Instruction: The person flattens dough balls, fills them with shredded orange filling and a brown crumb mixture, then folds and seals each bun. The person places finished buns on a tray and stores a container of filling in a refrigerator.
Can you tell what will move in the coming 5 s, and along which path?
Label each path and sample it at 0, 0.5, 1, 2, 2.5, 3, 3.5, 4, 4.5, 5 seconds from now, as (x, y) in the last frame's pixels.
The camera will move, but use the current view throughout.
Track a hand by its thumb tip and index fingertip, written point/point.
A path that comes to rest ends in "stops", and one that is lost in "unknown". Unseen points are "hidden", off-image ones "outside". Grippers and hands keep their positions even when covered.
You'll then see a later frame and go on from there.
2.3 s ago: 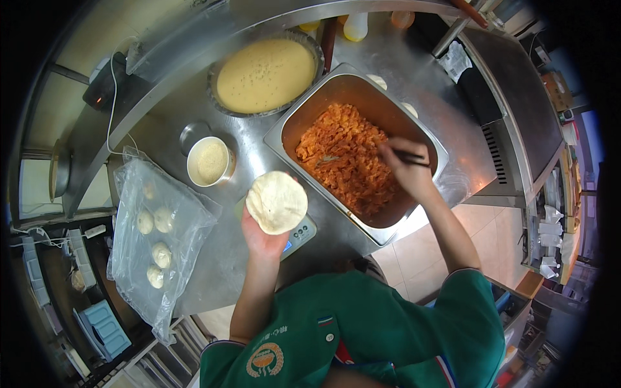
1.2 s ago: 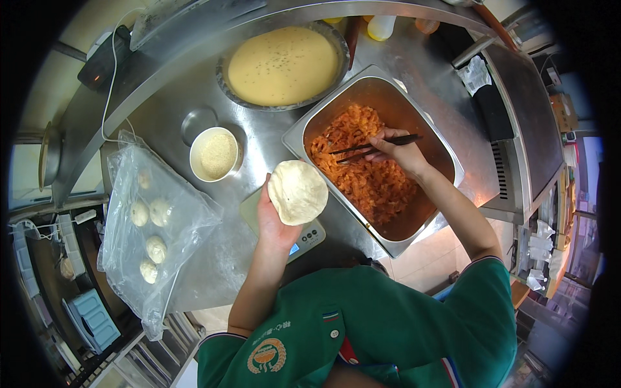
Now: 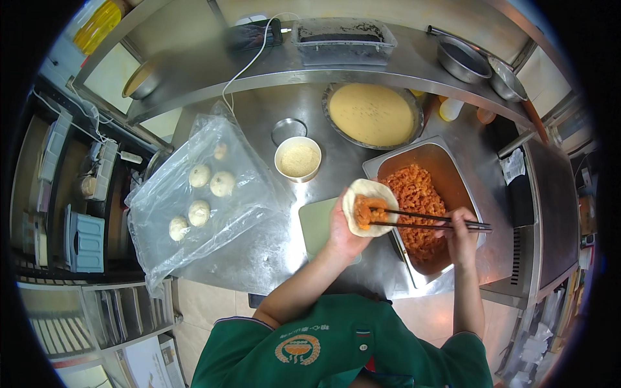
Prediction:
round dough wrapper (bun): (370, 208) (342, 207) (346, 211) (363, 217) (365, 214) (365, 216) (363, 222) (319, 216) (294, 221) (285, 214)
pair of dark chopsticks: (429, 221) (423, 203) (424, 207) (431, 240) (385, 261) (390, 268) (394, 279) (386, 286) (352, 279) (317, 271)
left hand: (346, 187)/(369, 178) (323, 191)/(346, 181) (327, 193)/(351, 185) (345, 204)/(362, 197) (347, 198)/(366, 191) (347, 199)/(368, 192) (349, 204)/(368, 202) (308, 194)/(330, 191) (284, 195)/(311, 195) (275, 190)/(302, 183)
right hand: (459, 211)/(453, 216) (421, 197)/(421, 202) (432, 197)/(428, 203) (435, 234)/(429, 235) (379, 276)/(386, 263) (385, 288)/(393, 279) (389, 298)/(397, 283) (396, 304)/(393, 288) (361, 287)/(361, 277) (318, 291)/(328, 277)

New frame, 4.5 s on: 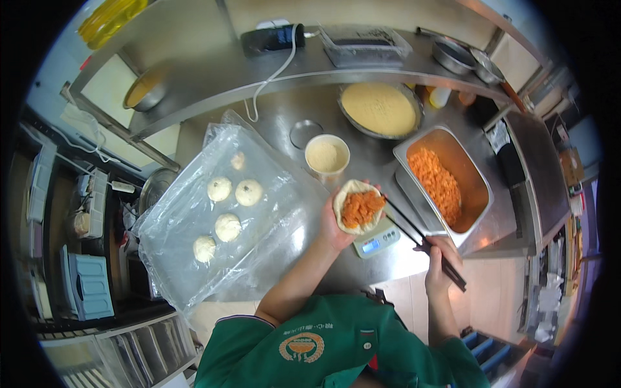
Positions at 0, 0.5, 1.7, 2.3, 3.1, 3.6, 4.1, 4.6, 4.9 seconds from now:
round dough wrapper (bun): (358, 207) (348, 203) (336, 206) (360, 210) stops
pair of dark chopsticks: (423, 242) (404, 239) (418, 232) (404, 232) (418, 237) (451, 230) (447, 193) stops
left hand: (338, 186)/(366, 181) (328, 183)/(354, 173) (314, 192)/(337, 180) (338, 200)/(334, 194) (316, 232)/(319, 228) (327, 235)/(328, 232) (327, 226)/(325, 219) (213, 272)/(206, 277) (221, 274)/(214, 279)
right hand: (433, 245)/(428, 239) (412, 253)/(411, 242) (440, 211)/(424, 213) (403, 210)/(400, 205) (427, 216)/(417, 226) (477, 228)/(459, 228) (445, 187)/(444, 189) (440, 187)/(439, 192) (445, 184)/(444, 186)

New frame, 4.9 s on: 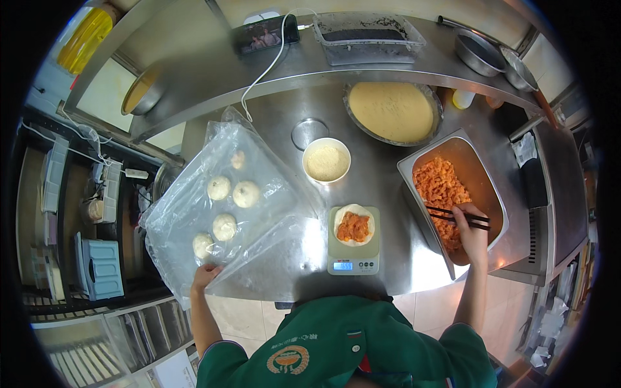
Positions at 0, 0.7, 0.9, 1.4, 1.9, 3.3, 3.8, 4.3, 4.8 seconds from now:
pair of dark chopsticks: (457, 217) (461, 197) (462, 199) (447, 180) (471, 199) (454, 230) (461, 210) (445, 189) (458, 202)
left hand: (221, 267)/(215, 270) (275, 239)/(271, 225) (307, 255)/(307, 247) (313, 259)/(314, 256) (315, 257)/(316, 252) (311, 255)/(311, 250) (323, 261)/(321, 246) (319, 253)/(320, 242) (316, 250)/(315, 239)
right hand: (455, 208)/(453, 209) (465, 195)/(464, 191) (463, 191)/(459, 190) (444, 173)/(442, 179) (487, 196)/(480, 196) (459, 231)/(458, 225) (462, 203)/(459, 201) (442, 180)/(439, 184) (474, 198)/(464, 198)

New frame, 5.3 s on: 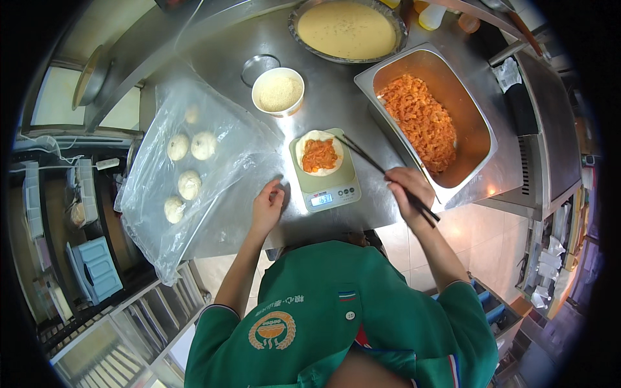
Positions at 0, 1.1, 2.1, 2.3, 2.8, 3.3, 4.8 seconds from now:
round dough wrapper (bun): (319, 153) (319, 153) (319, 153) (319, 153) (319, 153) (319, 153) (284, 159)
pair of dark chopsticks: (388, 178) (419, 107) (427, 133) (356, 173) (441, 146) (418, 170) (418, 170)
left hand: (281, 193)/(279, 180) (281, 192)/(278, 181) (282, 192)/(280, 184) (286, 194)/(284, 184) (279, 198)/(278, 190) (292, 174)/(291, 160) (257, 143)/(282, 131)
right hand: (387, 185)/(391, 175) (417, 99)/(412, 102) (439, 136)/(429, 128) (364, 191)/(362, 179) (435, 139)/(436, 136) (390, 182)/(384, 168) (312, 145)/(309, 144)

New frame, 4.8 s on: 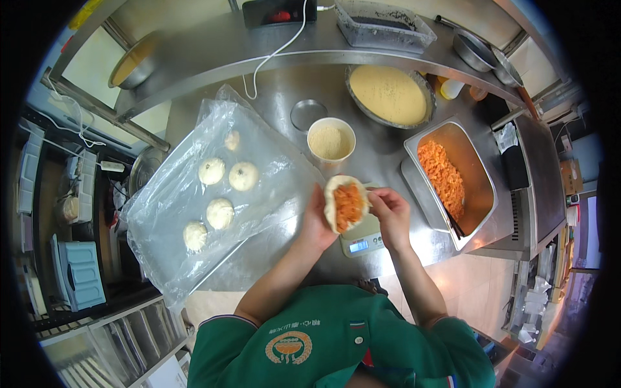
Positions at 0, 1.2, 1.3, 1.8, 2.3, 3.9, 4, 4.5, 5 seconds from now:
round dough wrapper (bun): (346, 204) (322, 214) (323, 216) (324, 224) (327, 230) (323, 224) (325, 222) (325, 217) (320, 222)
left hand: (318, 185)/(343, 178) (306, 195)/(327, 194) (308, 197)/(329, 196) (314, 204)/(331, 200) (317, 206)/(334, 209) (306, 203)/(329, 206) (308, 200)/(328, 204) (310, 191)/(331, 200) (313, 196)/(330, 208)
right hand: (372, 195)/(369, 194) (337, 198)/(339, 195) (336, 202)/(338, 199) (335, 209)/(336, 204) (336, 218)/(335, 213) (335, 220)/(336, 214) (334, 218)/(336, 213) (334, 213)/(334, 206) (327, 227)/(324, 220)

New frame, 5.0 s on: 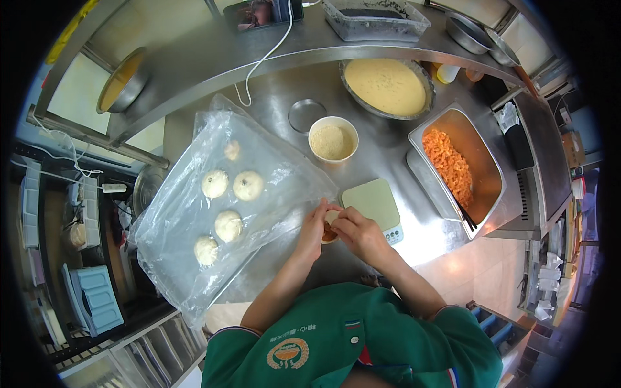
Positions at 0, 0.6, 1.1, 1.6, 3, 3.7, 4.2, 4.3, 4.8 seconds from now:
round dough wrapper (bun): (331, 226) (337, 215) (336, 215) (332, 222) (329, 214) (332, 220) (331, 208) stops
left hand: (321, 199)/(339, 209) (320, 192)/(342, 195) (318, 191)/(339, 196) (313, 194)/(338, 203) (312, 184)/(332, 192) (315, 185)/(339, 197) (299, 182)/(330, 179) (279, 178)/(317, 158) (284, 186)/(333, 175)
right hand: (339, 231)/(335, 224) (346, 215)/(345, 207) (345, 217)/(341, 206) (341, 229)/(334, 220) (347, 228)/(338, 218) (343, 228)/(337, 223) (341, 216)/(333, 208) (346, 207)/(344, 198) (347, 218)/(339, 209)

